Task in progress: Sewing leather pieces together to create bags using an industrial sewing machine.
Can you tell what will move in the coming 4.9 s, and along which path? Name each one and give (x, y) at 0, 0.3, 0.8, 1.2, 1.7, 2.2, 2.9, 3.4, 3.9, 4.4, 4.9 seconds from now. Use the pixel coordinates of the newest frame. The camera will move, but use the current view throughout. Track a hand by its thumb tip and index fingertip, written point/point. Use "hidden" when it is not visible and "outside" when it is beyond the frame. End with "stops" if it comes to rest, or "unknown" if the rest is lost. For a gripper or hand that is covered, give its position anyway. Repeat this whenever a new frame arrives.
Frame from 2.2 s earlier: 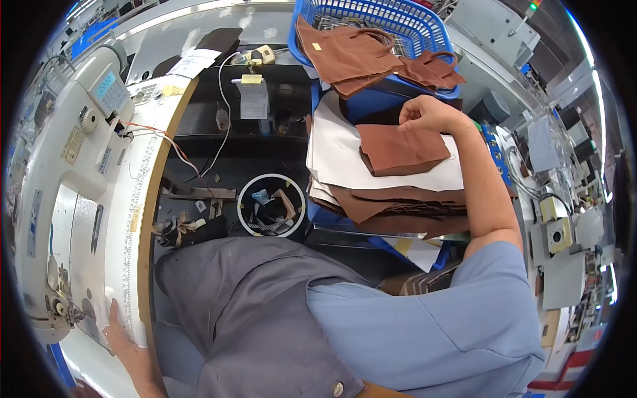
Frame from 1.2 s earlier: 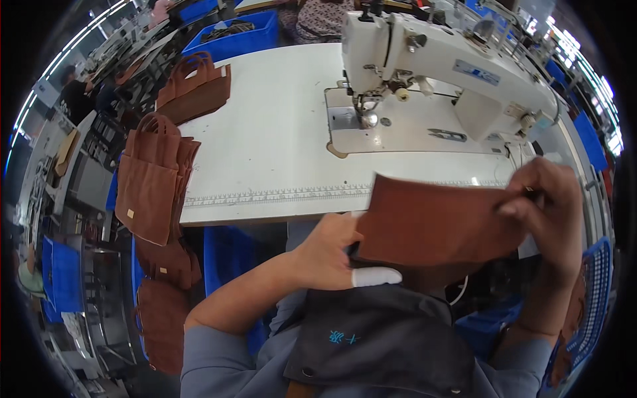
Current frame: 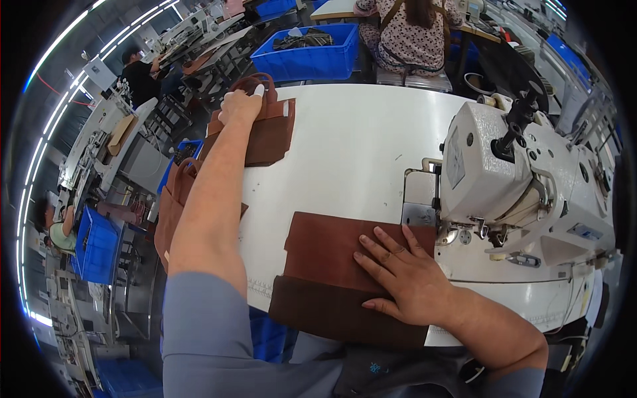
two-tone brown rectangular leather panel: (353, 282) (352, 283) (354, 281) (356, 281) (394, 228) (394, 228) (394, 228) (394, 228) (394, 228) (399, 239) (366, 315)
brown bag panel with handle and white lining: (255, 134) (254, 136) (222, 118) (204, 231) (343, 320) (358, 310) (385, 317) (376, 302) (373, 307) (370, 321) (353, 314)
left hand: (262, 92)/(250, 91) (260, 95)/(249, 98) (184, 65)/(194, 65) (87, 161)/(124, 117) (248, 215)/(309, 231) (309, 250)/(321, 205) (378, 313)/(390, 272) (391, 343)/(404, 320) (400, 342)/(402, 324) (392, 334)/(414, 316) (381, 322)/(388, 309)
right hand: (366, 303)/(362, 255) (366, 306)/(360, 257) (368, 298)/(363, 254) (374, 290)/(366, 251) (439, 284)/(396, 280) (417, 296)/(406, 272) (432, 311)/(442, 270) (438, 325)/(441, 289) (422, 329)/(432, 299) (423, 333)/(426, 309) (403, 337)/(412, 320)

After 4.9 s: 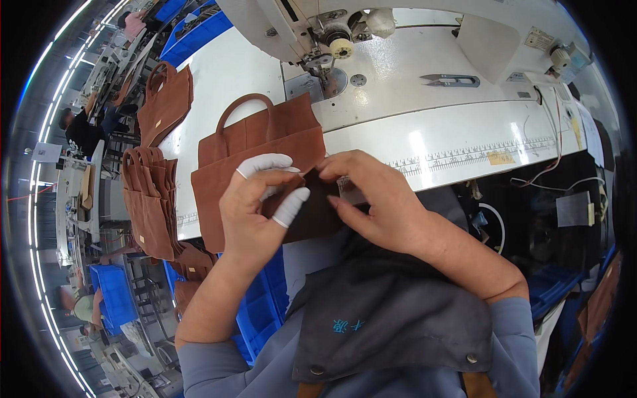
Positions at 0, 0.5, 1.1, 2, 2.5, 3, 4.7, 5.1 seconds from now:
two-tone brown rectangular leather panel: (312, 207) (279, 207) (280, 208) (292, 205) (294, 200) (296, 201) (308, 203) (311, 207)
brown bag panel with handle and white lining: (244, 184) (251, 171) (250, 182) (251, 185) (246, 183) (243, 185) (246, 223) (251, 233)
left hand: (298, 193)/(292, 173) (240, 132)/(244, 125) (305, 146)/(300, 136) (285, 142)/(290, 133) (289, 158)/(291, 148) (284, 154)/(289, 149) (272, 174)/(265, 166) (253, 195)/(241, 187)
right hand: (336, 204)/(326, 177) (322, 230)/(311, 190) (328, 229)/(316, 191) (331, 204)/(329, 178) (305, 144)/(331, 128) (290, 131)/(307, 133) (304, 184)/(304, 175) (290, 188)/(299, 176)

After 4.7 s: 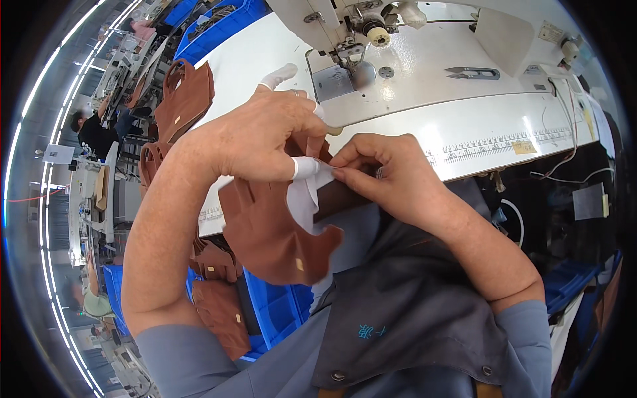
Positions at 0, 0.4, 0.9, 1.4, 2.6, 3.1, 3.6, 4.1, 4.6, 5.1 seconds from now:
two-tone brown rectangular leather panel: (336, 197) (343, 203) (337, 226) (339, 222) (343, 207) (369, 206) (357, 206) (356, 206) (360, 195) (351, 210)
brown bag panel with handle and white lining: (279, 214) (290, 220) (288, 246) (282, 241) (280, 224) (298, 214) (296, 205) (294, 206) (293, 175) (287, 198)
left hand: (306, 163)/(298, 155) (292, 179)/(280, 171) (295, 196)/(277, 194) (287, 184)/(272, 183) (282, 160)/(295, 151) (329, 136)/(334, 132) (330, 133)/(338, 126) (331, 134)/(335, 123) (374, 266)/(372, 240) (319, 192)/(336, 160)
right hand: (340, 172)/(339, 164) (332, 173)/(341, 161) (328, 188)/(337, 184) (328, 185)/(337, 182) (330, 162)/(339, 146) (369, 160)/(359, 147) (376, 173)/(361, 151) (367, 177)/(358, 149) (373, 175)/(364, 156) (366, 173)/(363, 155)

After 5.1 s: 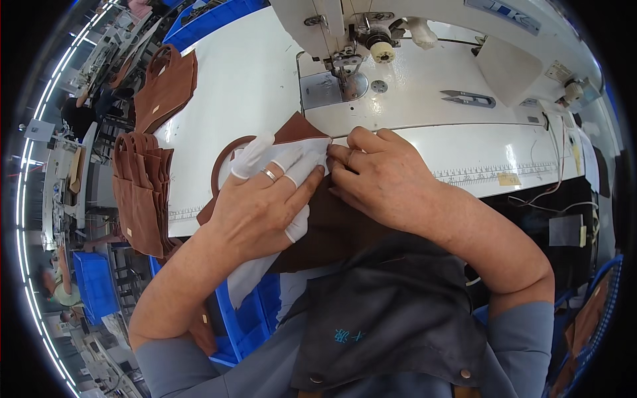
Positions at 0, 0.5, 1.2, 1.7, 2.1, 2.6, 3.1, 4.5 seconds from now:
two-tone brown rectangular leather panel: (326, 227) (327, 221) (327, 214) (364, 194) (382, 174) (387, 166) (390, 169) (385, 162)
brown bag panel with handle and white lining: (261, 209) (264, 208) (262, 206) (304, 200) (320, 182) (330, 174) (333, 178) (326, 175)
left hand: (295, 204)/(315, 174) (296, 203)/(311, 174) (300, 189)/(320, 157) (333, 157)/(334, 121) (348, 126)/(343, 100) (354, 118)/(339, 94) (358, 120)/(347, 92) (355, 122)/(340, 95)
right hand: (345, 190)/(344, 171) (343, 190)/(348, 174) (345, 187)/(348, 167) (371, 136)/(357, 120) (379, 104)/(362, 97) (373, 96)/(358, 83) (381, 99)/(363, 88) unknown

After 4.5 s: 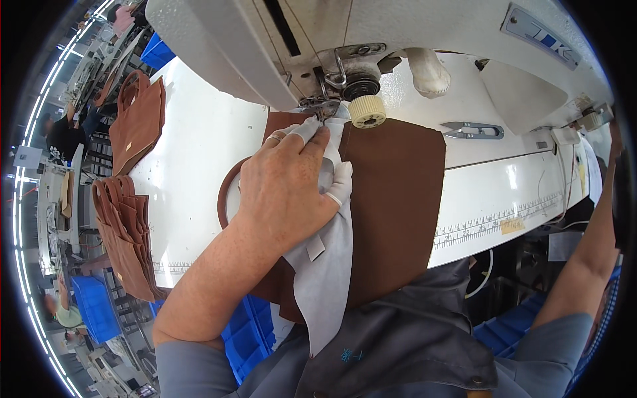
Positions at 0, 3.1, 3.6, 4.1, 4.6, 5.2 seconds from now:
two-tone brown rectangular leather panel: (373, 214) (278, 201) (296, 211) stops
brown bag panel with handle and white lining: (307, 234) (224, 136) (223, 155) (220, 156) stops
left hand: (338, 168)/(319, 133) (279, 152)/(295, 122) (286, 156)/(303, 115) (294, 153)/(309, 118) (300, 147)/(307, 124) (302, 147)/(311, 123)

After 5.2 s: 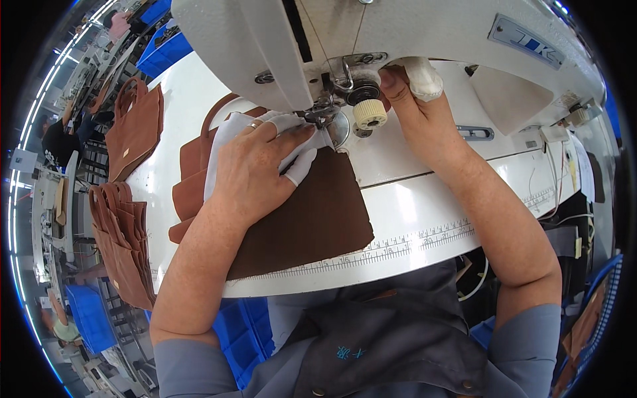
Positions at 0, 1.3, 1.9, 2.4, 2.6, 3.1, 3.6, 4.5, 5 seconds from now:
two-tone brown rectangular leather panel: (296, 217) (295, 215) (295, 216) (295, 216) (295, 217) (295, 213) (288, 210) (303, 197) (297, 179)
brown bag panel with handle and white lining: (217, 162) (215, 160) (216, 161) (217, 160) (216, 161) (216, 158) (213, 151) (234, 150) (234, 150)
left hand: (301, 153)/(309, 130) (299, 152)/(306, 128) (297, 154)/(308, 131) (296, 155)/(306, 131) (299, 156)/(311, 131) (298, 152)/(306, 127) (300, 153)/(309, 133) (330, 191)/(317, 162) (308, 193)/(302, 191)
right hand: (380, 78)/(357, 83) (378, 75)/(359, 87) (378, 76)/(356, 79) (378, 74)/(356, 80) (377, 75)/(355, 79) (371, 83)/(355, 89) (358, 150)/(341, 140) (351, 177)/(345, 145) (355, 159)/(350, 148)

